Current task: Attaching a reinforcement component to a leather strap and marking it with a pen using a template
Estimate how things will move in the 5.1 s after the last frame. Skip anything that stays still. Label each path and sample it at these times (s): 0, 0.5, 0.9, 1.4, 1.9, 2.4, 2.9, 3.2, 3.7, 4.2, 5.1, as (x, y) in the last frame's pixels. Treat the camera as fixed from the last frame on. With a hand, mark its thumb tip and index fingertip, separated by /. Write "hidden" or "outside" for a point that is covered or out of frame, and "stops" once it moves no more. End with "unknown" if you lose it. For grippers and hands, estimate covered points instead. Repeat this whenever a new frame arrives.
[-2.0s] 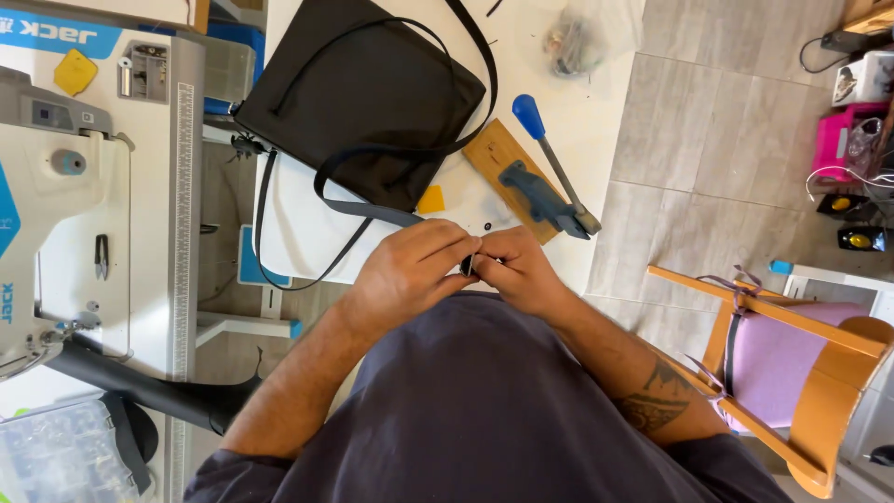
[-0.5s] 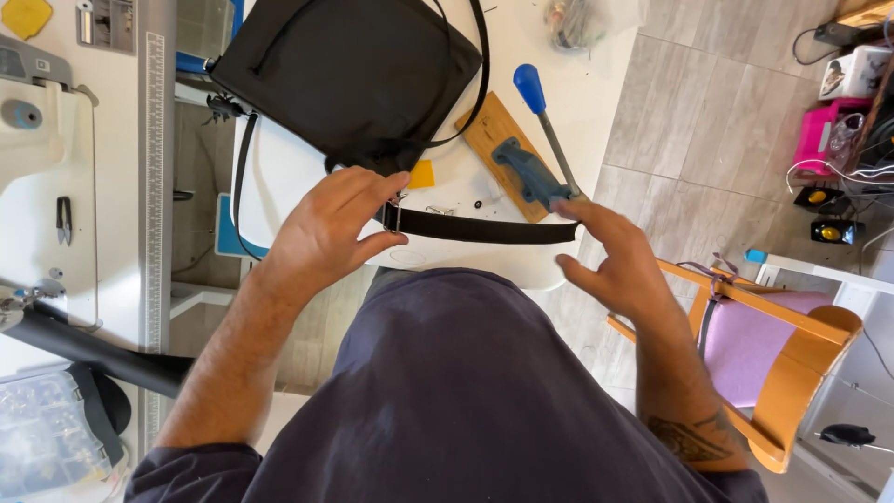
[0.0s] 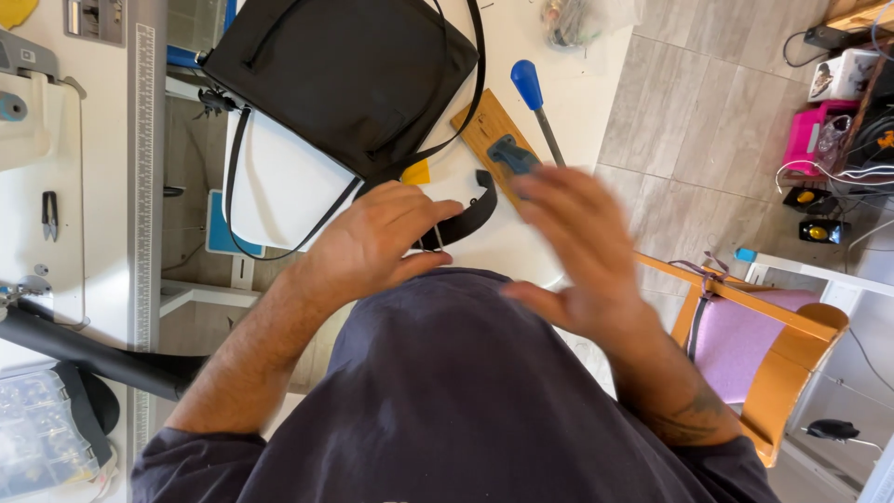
black bag shoulder strap: (412, 159) (425, 169) (420, 164) (418, 235) (409, 211) (420, 152) (368, 185) (370, 187) (361, 203) stops
metal slider buckle: (433, 235) (421, 246) (425, 236) (438, 237) (504, 220) (492, 226) (563, 236) (507, 247) (505, 239) (504, 236) (503, 230)
small pale oblong template: hidden hidden hidden hidden hidden hidden hidden (489, 199) (489, 199) (490, 207) (507, 261)
left hand: (452, 258)/(458, 206) (437, 260)/(442, 211) (440, 265)/(458, 187) (452, 272)/(455, 134) (356, 186)/(361, 174) (477, 218)/(454, 226) (286, 165)/(262, 189) (362, 151)/(324, 139) (358, 138)/(350, 98) (397, 243)/(404, 232) (506, 264)/(500, 266)
right hand: (511, 294)/(529, 208) (537, 266)/(546, 240) (504, 281)/(514, 223) (430, 266)/(430, 211) (485, 231)/(502, 200) (476, 234)/(488, 205) (546, 253)/(556, 228) (504, 254)/(504, 232) (508, 252)/(510, 240) (494, 207)/(494, 200) (521, 261)/(519, 250)

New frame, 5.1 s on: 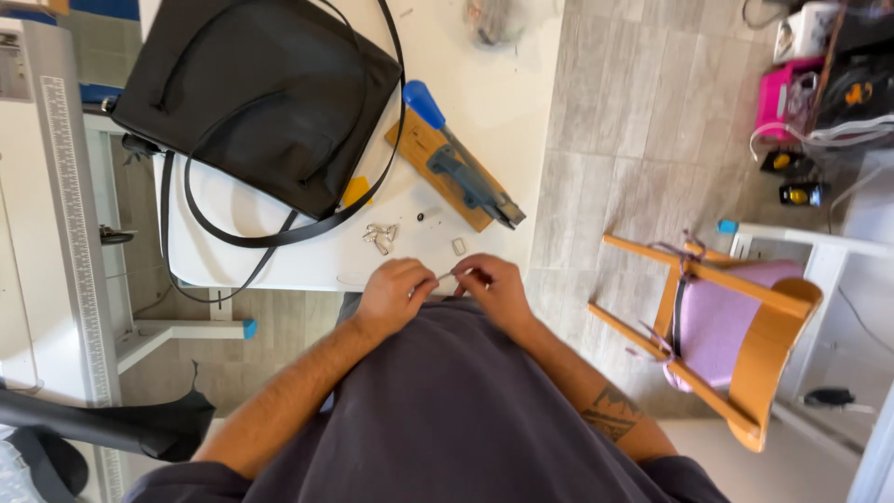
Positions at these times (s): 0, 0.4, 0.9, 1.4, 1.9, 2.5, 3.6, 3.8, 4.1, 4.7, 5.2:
small pale oblong template: (444, 277) (467, 290) (644, 269) (762, 206) (782, 98) outside outside outside outside outside outside
left hand: (439, 282)/(434, 283) (450, 299)/(449, 297) (523, 288)/(521, 288) (637, 216)/(631, 214) outside outside outside outside outside outside outside
right hand: (456, 276)/(453, 265) (484, 289)/(483, 287) (640, 270)/(638, 269) (756, 202)/(754, 204) (776, 86)/(771, 85) outside outside outside outside outside outside

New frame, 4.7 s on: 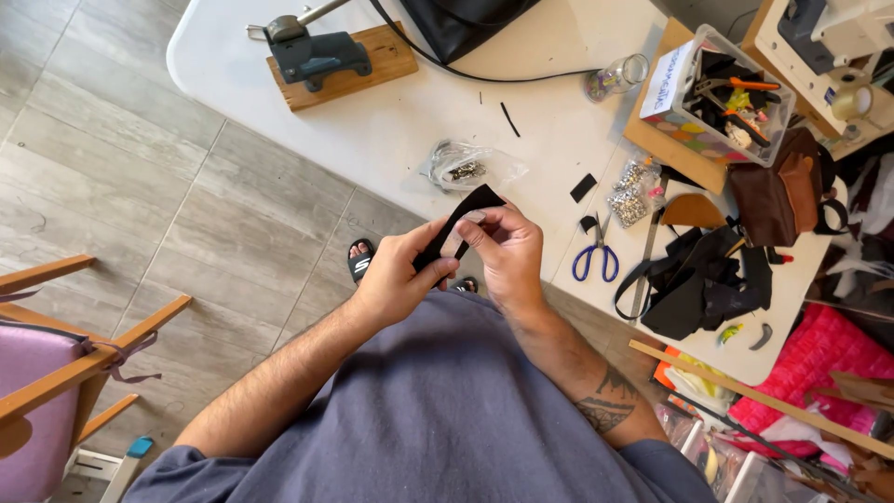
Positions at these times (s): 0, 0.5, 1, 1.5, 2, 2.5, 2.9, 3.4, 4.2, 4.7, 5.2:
small pale oblong template: (461, 233) (492, 230) (625, 291) (751, 291) (741, 350) (712, 316) (695, 304) (697, 289) (588, 357) (533, 318) (620, 288)
short straight black leather strip: (444, 235) (465, 244) (544, 286) (680, 264) (719, 265) stops
long uneven black leather strip: (624, 288) (624, 288) (624, 288) (624, 288) (614, 287) (723, 235) (725, 243) (783, 280) (526, 370) (443, 335) (532, 286)
left hand: (458, 259)/(461, 217) (485, 269)/(486, 251) (508, 293)/(515, 284) (641, 251)/(642, 240) (644, 269)/(645, 256) (741, 222)/(747, 223) (754, 190)/(762, 190) (848, 217)/(869, 214) (532, 351)/(517, 373) (417, 345)/(408, 326) (604, 286)/(594, 279)
right hand: (453, 220)/(466, 220) (497, 215)/(517, 219) (634, 282)/(634, 294) (757, 290)/(756, 300) (740, 345)/(744, 354) (712, 313)/(714, 320) (692, 302)/(697, 301) (691, 285)/(697, 287) (586, 348)/(591, 345) (527, 336)/(529, 332) (634, 282)/(634, 278)

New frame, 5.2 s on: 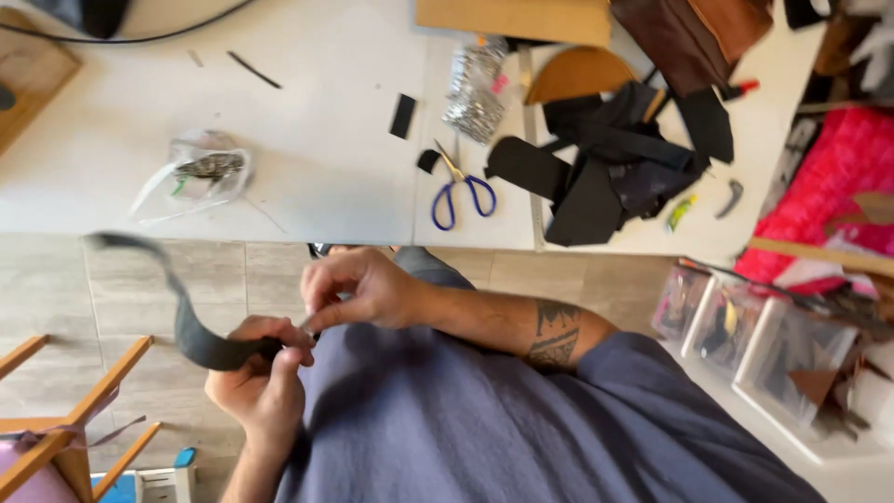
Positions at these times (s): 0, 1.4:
small pale oblong template: (307, 335) (400, 251)
long uneven black leather strip: (223, 352) (351, 255)
left hand: (288, 339)/(281, 328) (396, 253)/(395, 270)
right hand: (308, 331)/(317, 319) (582, 203)/(647, 205)

